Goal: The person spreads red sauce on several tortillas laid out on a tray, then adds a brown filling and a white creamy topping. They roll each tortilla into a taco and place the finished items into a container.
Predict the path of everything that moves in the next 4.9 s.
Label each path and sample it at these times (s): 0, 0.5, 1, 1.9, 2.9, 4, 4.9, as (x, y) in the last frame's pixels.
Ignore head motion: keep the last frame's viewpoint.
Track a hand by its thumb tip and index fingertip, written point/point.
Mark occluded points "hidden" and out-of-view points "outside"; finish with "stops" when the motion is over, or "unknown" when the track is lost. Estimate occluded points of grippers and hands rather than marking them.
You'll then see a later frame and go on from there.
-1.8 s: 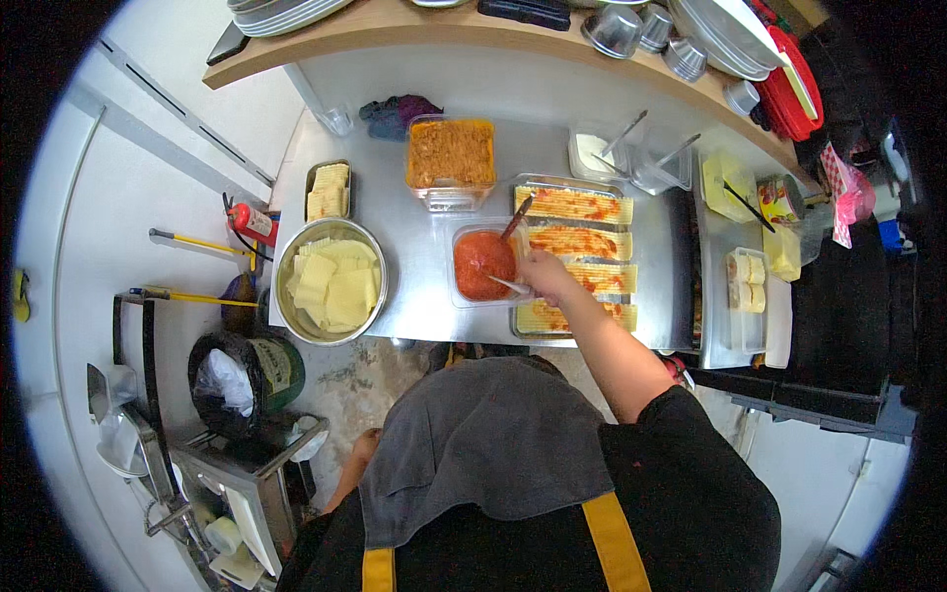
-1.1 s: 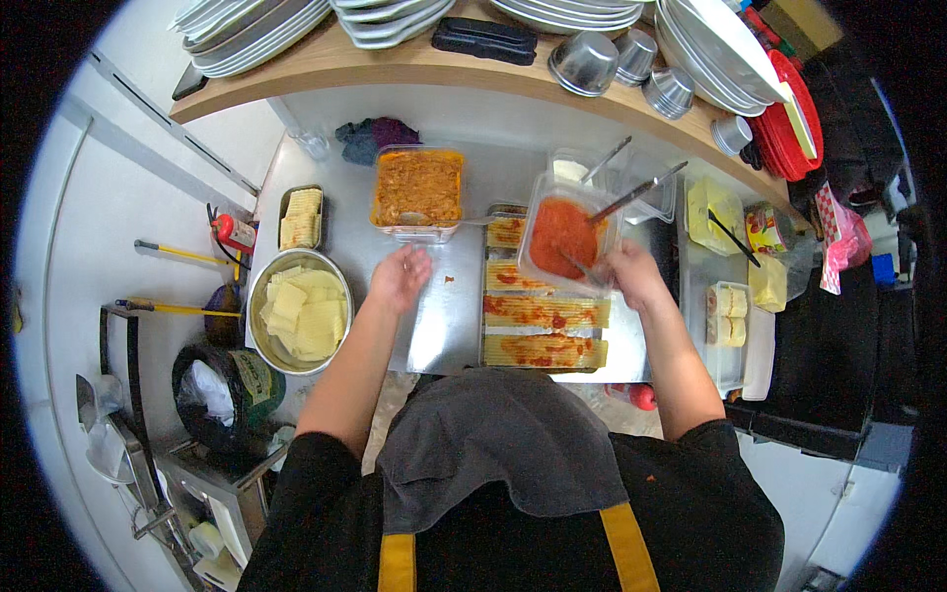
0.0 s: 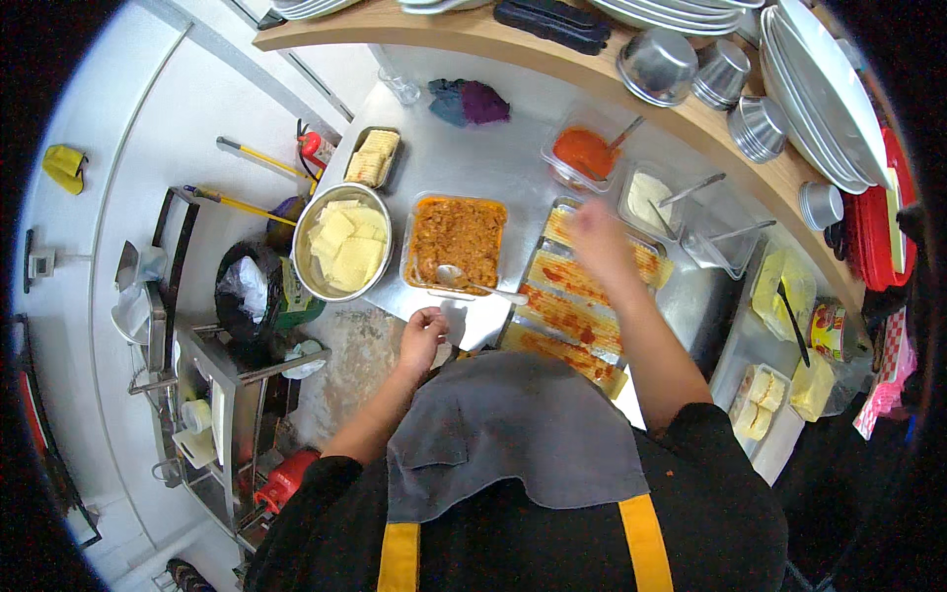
clear tub of brown filling: (456, 244) (475, 238) stops
metal filling spoon: (473, 284) (468, 261) (464, 257) (470, 257) (466, 252) (473, 274) (466, 266)
left hand: (440, 314)/(438, 307) (453, 291)/(404, 239) (458, 292)/(409, 229) stops
right hand: (567, 223)/(580, 225) (506, 265)/(505, 257) (496, 275)/(491, 266) (500, 267)/(501, 264) (510, 264)/(507, 262) (512, 291)/(506, 287) (495, 279)/(491, 276)

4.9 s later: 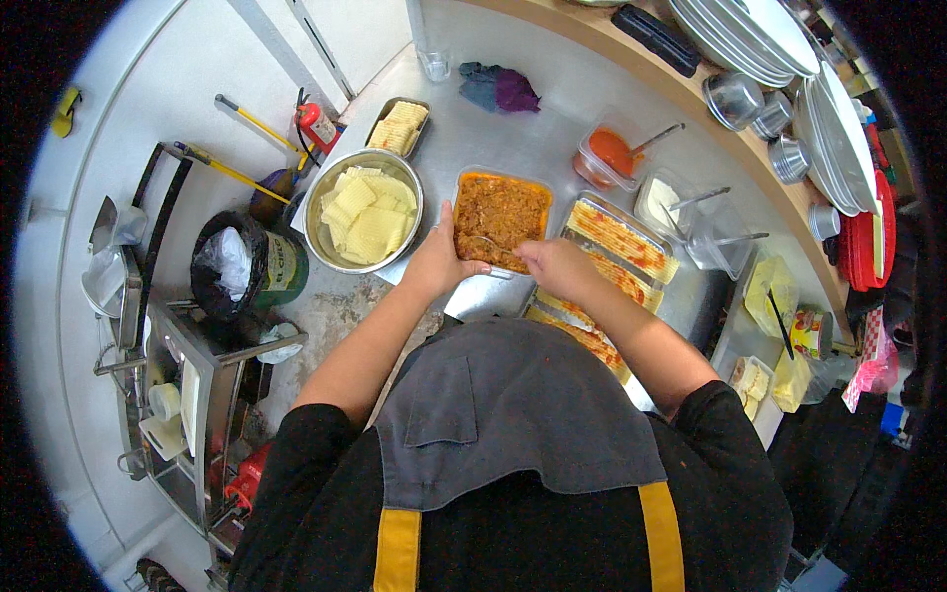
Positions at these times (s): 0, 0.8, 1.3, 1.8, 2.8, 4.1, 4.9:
clear tub of brown filling: (502, 222) (499, 222) (488, 221) (478, 222) (478, 222) (494, 223) (499, 221)
metal filling spoon: (499, 246) (541, 240) (636, 239) (626, 244) (621, 252) (521, 222) (517, 246)
left hand: (487, 273)/(439, 202) (482, 270)/(436, 202) (469, 271)/(428, 201) (461, 270)/(418, 205) (463, 269)/(420, 204) (477, 273)/(432, 201) (481, 270)/(436, 202)
right hand: (527, 260)/(521, 258) (571, 253)/(564, 254) (653, 258)/(648, 251) (643, 274)/(639, 256) (641, 281)/(638, 266) (559, 244)/(552, 239) (548, 253)/(542, 254)

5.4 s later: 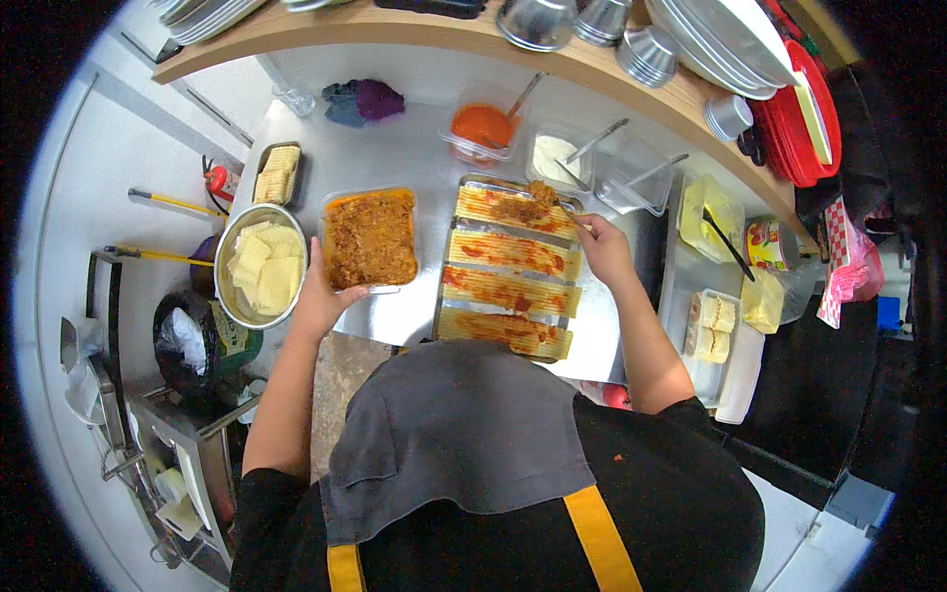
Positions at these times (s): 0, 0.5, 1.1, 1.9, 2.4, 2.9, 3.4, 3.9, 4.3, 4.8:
metal filling spoon: (556, 204) (554, 228) (554, 224) (552, 226) (560, 225) (552, 229) (563, 199) (379, 217) (376, 253) (378, 265)
right hand: (578, 228)/(576, 221) (569, 253)/(564, 234) (570, 254)/(565, 234) (566, 251)/(562, 232) (573, 253)/(571, 237) (571, 252)/(567, 239) (577, 229)/(573, 226) (416, 226)/(408, 218) (400, 252)/(396, 250) (399, 259)/(396, 261)

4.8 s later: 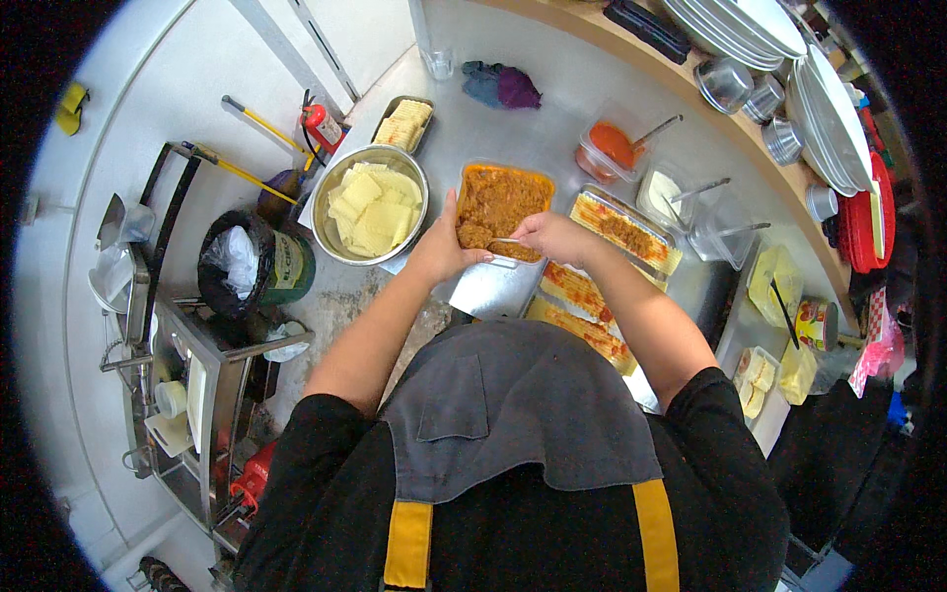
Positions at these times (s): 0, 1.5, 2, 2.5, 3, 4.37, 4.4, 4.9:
clear tub of brown filling: (503, 212) (481, 212) (494, 212) (501, 212) (503, 213) (494, 215) stops
metal filling spoon: (493, 238) (627, 261) (502, 217) (498, 239) (512, 230) (633, 292) stops
left hand: (489, 261)/(445, 191) (428, 315)/(432, 302) (475, 261)/(436, 213) (474, 258)/(443, 212) (481, 258)/(443, 212) (615, 286)/(627, 260) (614, 287)/(626, 262) (610, 282)/(613, 266)
right hand: (516, 240)/(510, 240) (633, 294)/(630, 289) (544, 238)/(534, 234) (540, 252)/(536, 251) (544, 239)/(536, 235) (650, 307)/(642, 302) (649, 307)/(641, 302) (639, 305)/(632, 303)

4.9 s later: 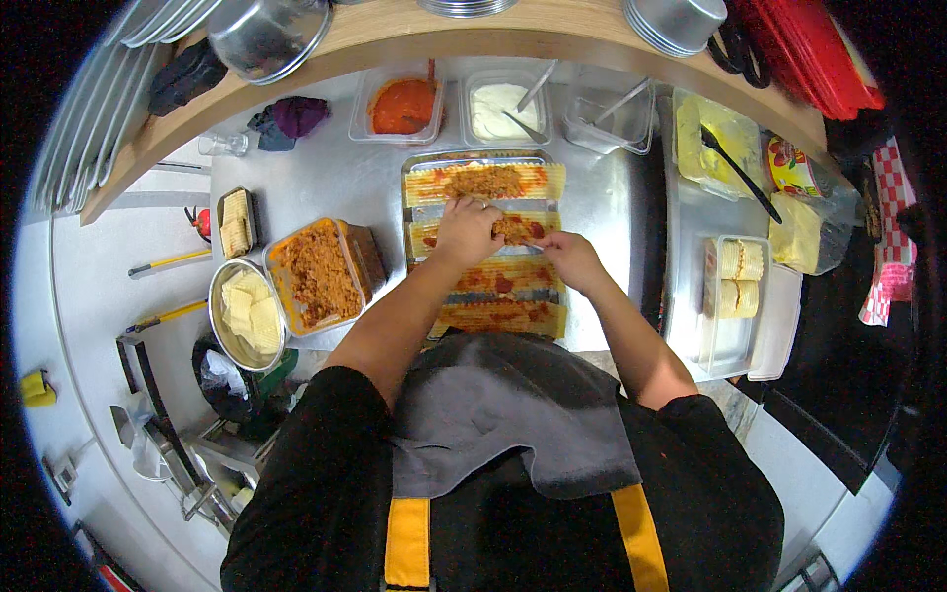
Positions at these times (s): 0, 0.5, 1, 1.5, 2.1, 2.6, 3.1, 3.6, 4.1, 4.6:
metal filling spoon: (524, 238) (538, 235) (538, 244) (554, 240) (535, 201) (539, 201) (532, 189) (529, 204) (544, 195) (559, 184)
left hand: (500, 239)/(496, 219) (504, 239)/(498, 207) (509, 234)/(512, 217) (478, 238)/(472, 214) (480, 204)/(480, 189) (490, 197)/(481, 188) (478, 197)/(468, 196) (293, 299)/(293, 301) (253, 418)/(258, 418) (209, 425)/(215, 425)
right hand: (545, 249)/(539, 247) (567, 253)/(562, 249) (567, 257)/(560, 254) (576, 258)/(569, 244) (561, 234)/(556, 218) (566, 233)/(562, 220) (563, 226)/(559, 210) (550, 220)/(544, 205) (556, 210)/(554, 193) (581, 212)/(581, 198)

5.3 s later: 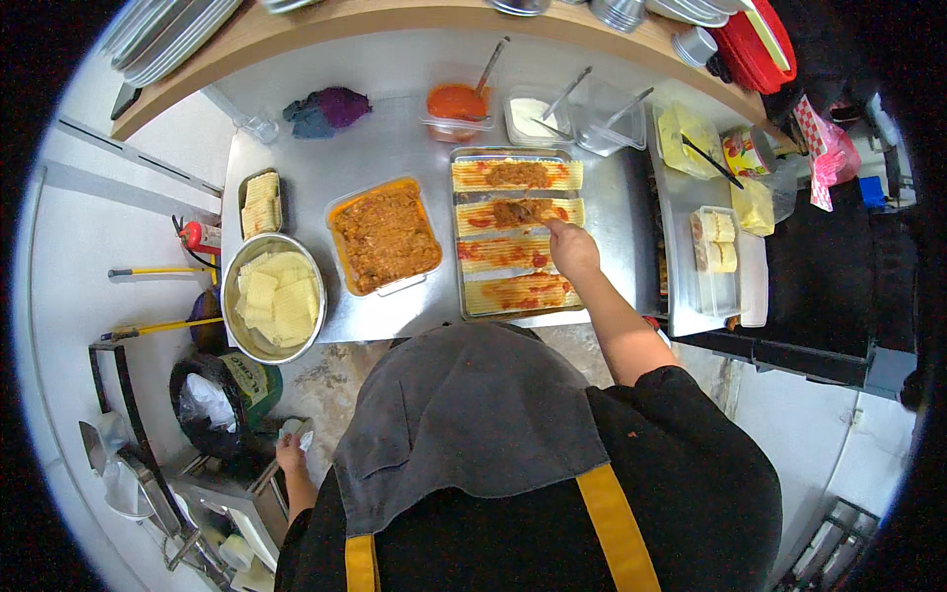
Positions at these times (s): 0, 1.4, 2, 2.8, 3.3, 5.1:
metal filling spoon: (533, 219) (559, 205) (423, 231) (436, 246) (462, 205) (545, 240)
left hand: (294, 435)/(289, 431) (356, 378)/(339, 369) (401, 282)/(335, 252) (404, 281)/(334, 252) (393, 278)/(338, 246) (522, 268)/(517, 241)
right hand: (555, 234)/(549, 225) (588, 226)/(578, 217) (471, 233)/(463, 233) (464, 232)/(459, 236) (503, 207)/(491, 208) (573, 252)/(563, 248)

